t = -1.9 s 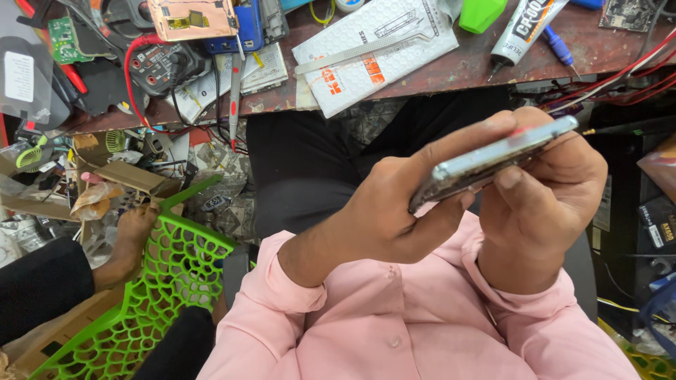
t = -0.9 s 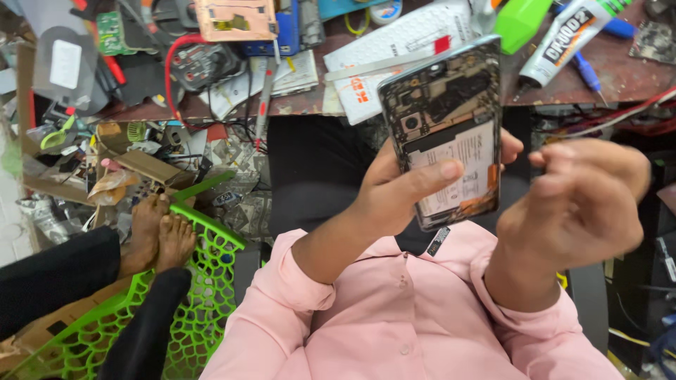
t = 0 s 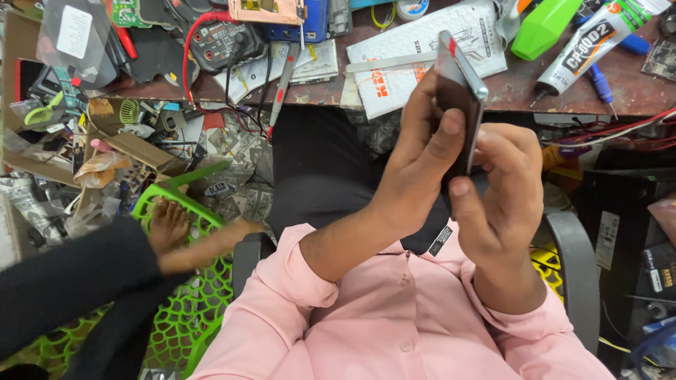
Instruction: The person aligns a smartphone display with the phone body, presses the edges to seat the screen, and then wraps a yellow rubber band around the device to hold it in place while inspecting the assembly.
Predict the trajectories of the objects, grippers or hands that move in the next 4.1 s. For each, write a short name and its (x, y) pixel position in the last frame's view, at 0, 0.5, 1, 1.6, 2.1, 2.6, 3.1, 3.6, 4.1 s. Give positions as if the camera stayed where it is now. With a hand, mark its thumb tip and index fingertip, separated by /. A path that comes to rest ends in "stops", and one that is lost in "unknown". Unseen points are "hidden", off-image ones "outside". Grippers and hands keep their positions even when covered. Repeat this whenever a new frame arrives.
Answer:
smartphone with open back: (461, 111) (468, 124) (468, 126) (451, 117) (432, 108) (406, 126) (403, 131) (403, 124) (400, 114)
left hand: (446, 124)/(453, 92) (477, 132)/(463, 109) (483, 137)/(463, 110) (474, 128)/(451, 109) (451, 111)/(436, 97) (421, 129)/(408, 106) (416, 135)/(404, 120) (418, 132)/(403, 113) (416, 120)/(400, 107)
right hand: (454, 175)/(474, 134) (509, 181)/(497, 144) (503, 178)/(496, 146) (494, 166)/(487, 137) (477, 157)/(468, 127) (448, 168)/(440, 137) (443, 173)/(438, 145) (445, 166)/(439, 138) (441, 154)/(435, 129)

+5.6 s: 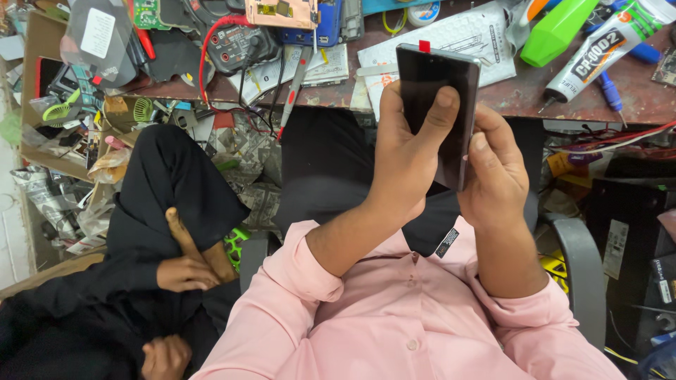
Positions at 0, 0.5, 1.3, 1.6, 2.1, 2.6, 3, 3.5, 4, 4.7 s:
smartphone with open back: (438, 114) (469, 99) (490, 110) (499, 133) (510, 165) (515, 179) (511, 184) (516, 181) (518, 168) (549, 107)
left hand: (441, 94)/(436, 92) (446, 95)/(450, 71) (467, 121)/(466, 95) (485, 139)/(471, 127) (485, 160)/(472, 126) (478, 169)/(474, 149) (473, 176)/(473, 158) (480, 168)/(486, 152) (498, 164)/(478, 86) (557, 70)/(551, 45)
right hand: (480, 138)/(469, 106) (512, 115)/(488, 84) (486, 135)/(487, 107) (495, 164)/(493, 144) (501, 194)/(499, 174) (499, 204)/(492, 186) (496, 205)/(495, 183) (494, 200)/(501, 189) (505, 187)/(511, 159) (547, 127)/(558, 102)

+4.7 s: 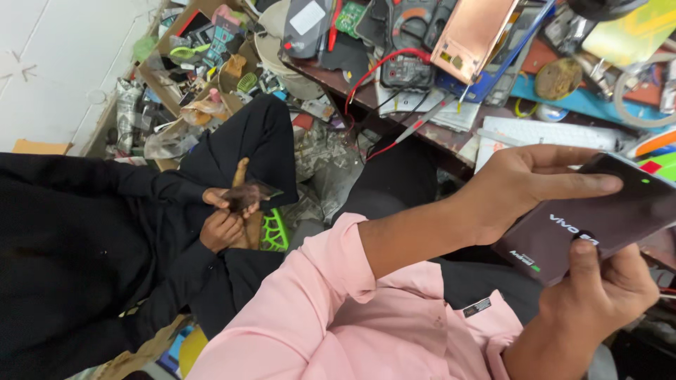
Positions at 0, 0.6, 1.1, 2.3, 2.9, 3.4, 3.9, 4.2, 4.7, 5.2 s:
smartphone with open back: (586, 220) (540, 181) (411, 85) (438, 99) (479, 138) (476, 134) (477, 144) (476, 151) (483, 171) (486, 167)
yellow rubber band: (524, 108) hidden hidden (547, 84) hidden hidden hidden (550, 102) (525, 140) (533, 147)
left hand: (607, 186)/(608, 170) (553, 149)/(555, 140) (392, 34)/(401, 18) (447, 52)/(471, 48) (494, 92)/(511, 93) (485, 90)/(501, 91) (486, 102)/(503, 99) (482, 121)/(506, 115) (469, 162)/(491, 152) (472, 157)/(485, 152)
right hand: (578, 239)/(596, 222) (533, 203)/(549, 181) (497, 101)/(475, 109) (542, 118)/(543, 120) (528, 107)/(542, 103) (514, 118)/(514, 118) (539, 126)/(521, 124) (538, 135)/(544, 140) (531, 164)/(559, 143) (512, 179)/(529, 175)

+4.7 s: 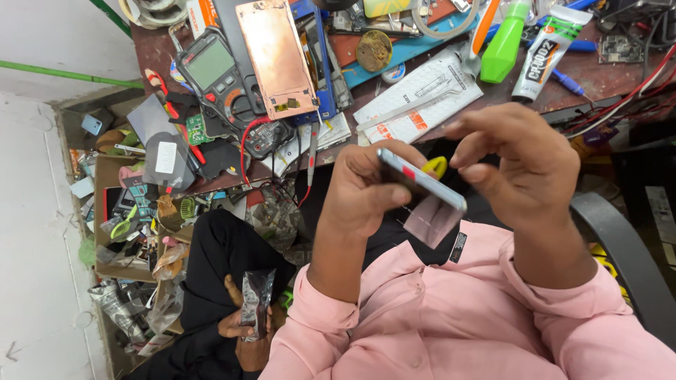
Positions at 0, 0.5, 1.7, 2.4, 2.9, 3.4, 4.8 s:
smartphone with open back: (425, 195) (423, 194) (428, 197) (404, 189) (388, 184) (416, 179) (419, 178)
yellow rubber band: (434, 168) (446, 168) (443, 162) (439, 143) (393, 149) (418, 148) hidden
yellow rubber band: hidden hidden hidden (447, 137) (451, 71) (398, 101) (398, 101)
left hand: (406, 200)/(417, 170) (404, 197)/(411, 178) (410, 198)/(418, 170) (383, 189)/(399, 166) (366, 186)/(384, 161) (400, 179)/(408, 155) (409, 168)/(410, 154)
right hand: (459, 168)/(466, 130) (455, 180)/(466, 166) (467, 155)/(461, 160) (502, 102)/(489, 116) (452, 78)/(460, 73) (431, 150)/(425, 147) (430, 141)/(435, 141)

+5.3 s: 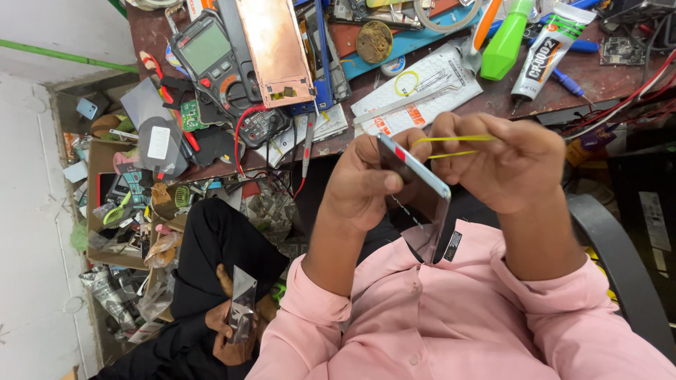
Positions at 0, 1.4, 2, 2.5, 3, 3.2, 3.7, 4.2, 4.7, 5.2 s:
smartphone with open back: (417, 195) (420, 151) (352, 131) (310, 138) (322, 156) (335, 178) (475, 215) (496, 200) (447, 191) (422, 171)
yellow rubber band: (449, 146) (445, 130) (389, 150) (353, 162) (396, 179) (409, 195) (504, 202) (541, 146) (472, 160) (451, 163)
left hand: (391, 182)/(412, 162) (412, 139)/(411, 125) (329, 108)/(329, 100) (264, 112)/(268, 99) (278, 149)/(282, 130) (291, 180)/(287, 150) (467, 276)/(463, 274) (466, 238)/(437, 172) (448, 173)/(467, 143) (414, 150)/(442, 122)
right hand: (507, 121)/(488, 157) (414, 176)/(431, 102) (398, 262)/(411, 249) (403, 316)/(404, 250) (504, 227)/(473, 227) (492, 210)/(434, 203) (513, 177)/(498, 136) (539, 183)/(541, 168) (476, 175)/(464, 169) (467, 240)/(454, 171)

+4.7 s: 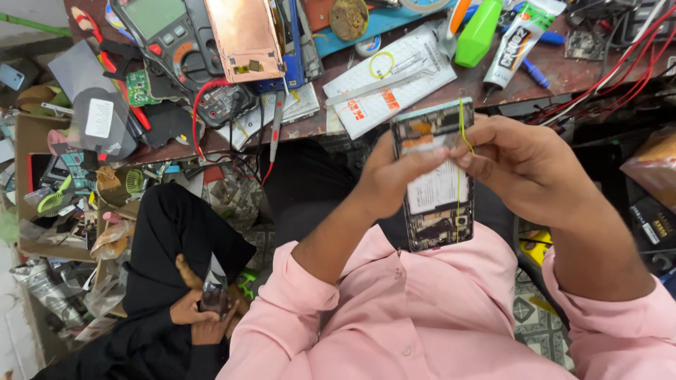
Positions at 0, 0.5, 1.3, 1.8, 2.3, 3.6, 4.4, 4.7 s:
smartphone with open back: (435, 175) (412, 154) (438, 165) (465, 154) (480, 162) (358, 144) (392, 169) (393, 171)
yellow rubber band: (463, 142) (440, 146) (462, 141) (498, 135) (463, 202) (358, 141) (386, 191) (386, 192)
yellow rubber band: (381, 64) (381, 64) (381, 64) (381, 64) (381, 64) (371, 70) (410, 107) (410, 110)
left hand: (438, 156)/(457, 125) (405, 130)/(434, 101) (437, 156)/(446, 107) (465, 175)/(476, 116) (477, 192)/(478, 120) (325, 91)/(345, 56) (387, 105)/(396, 92) (389, 108)/(399, 103)
right hand: (465, 159)/(455, 152) (456, 227)/(443, 154) (461, 177)/(473, 174) (504, 157)/(503, 168) (453, 193)/(474, 214) (384, 71)/(388, 70) (422, 94)/(416, 99) (436, 89)/(427, 104)

